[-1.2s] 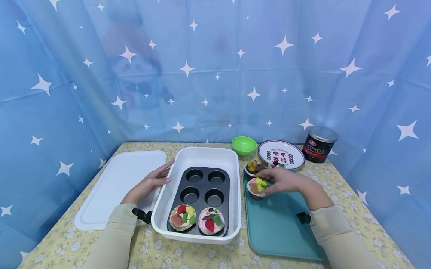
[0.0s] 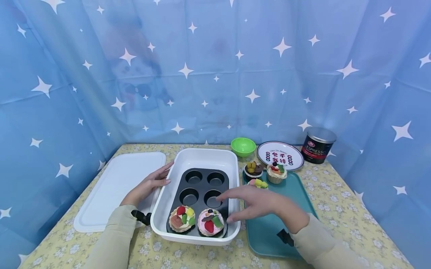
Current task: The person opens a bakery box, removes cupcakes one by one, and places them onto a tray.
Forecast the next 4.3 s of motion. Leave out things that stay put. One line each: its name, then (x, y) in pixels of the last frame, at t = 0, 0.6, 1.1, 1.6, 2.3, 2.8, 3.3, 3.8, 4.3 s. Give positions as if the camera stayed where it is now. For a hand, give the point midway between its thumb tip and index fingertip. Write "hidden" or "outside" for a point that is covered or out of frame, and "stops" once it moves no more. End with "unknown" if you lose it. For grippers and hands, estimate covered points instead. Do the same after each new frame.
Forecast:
pink frosted strawberry cupcake: (211, 223) (210, 223) (210, 223) (210, 223) (210, 222) (210, 222) (210, 221) (210, 218) (218, 205)
right hand: (228, 210) (216, 221) (215, 222) (216, 223) (216, 224) (215, 224) (214, 222) (215, 219) (223, 206)

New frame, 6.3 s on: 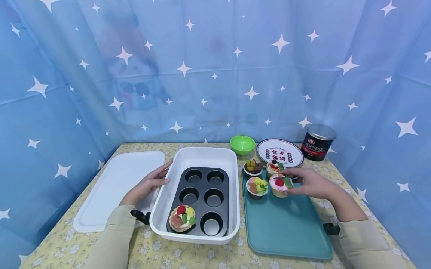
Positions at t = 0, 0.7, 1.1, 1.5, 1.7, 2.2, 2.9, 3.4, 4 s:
right hand: (287, 182) (288, 187) (288, 188) (289, 188) (289, 188) (288, 186) (285, 178) (236, 187) (189, 214)

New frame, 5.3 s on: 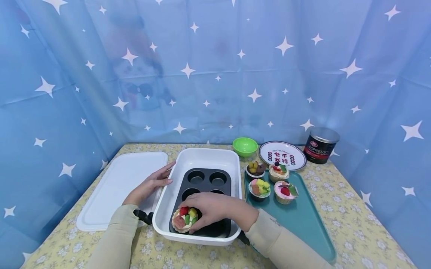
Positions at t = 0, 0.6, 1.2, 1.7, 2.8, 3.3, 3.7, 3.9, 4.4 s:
cream frosted cupcake with mixed fruit: (185, 220) (185, 220) (185, 220) (184, 221) (184, 214) (186, 208) (193, 201) (201, 197) (221, 191)
right hand: (188, 220) (188, 219) (188, 222) (188, 222) (187, 216) (190, 210) (197, 203) (205, 199) (226, 193)

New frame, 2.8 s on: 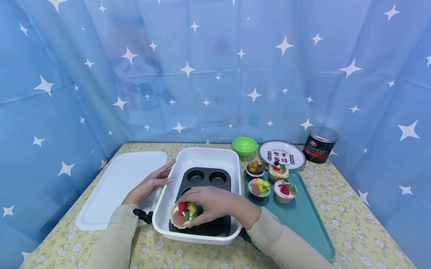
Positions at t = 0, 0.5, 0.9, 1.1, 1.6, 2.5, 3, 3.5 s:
cream frosted cupcake with mixed fruit: (184, 214) (186, 208) (193, 200) (201, 196) (221, 190) (260, 194) (263, 213) (263, 216)
right hand: (187, 215) (190, 209) (197, 202) (205, 198) (226, 192) (264, 196) (269, 213) (270, 214)

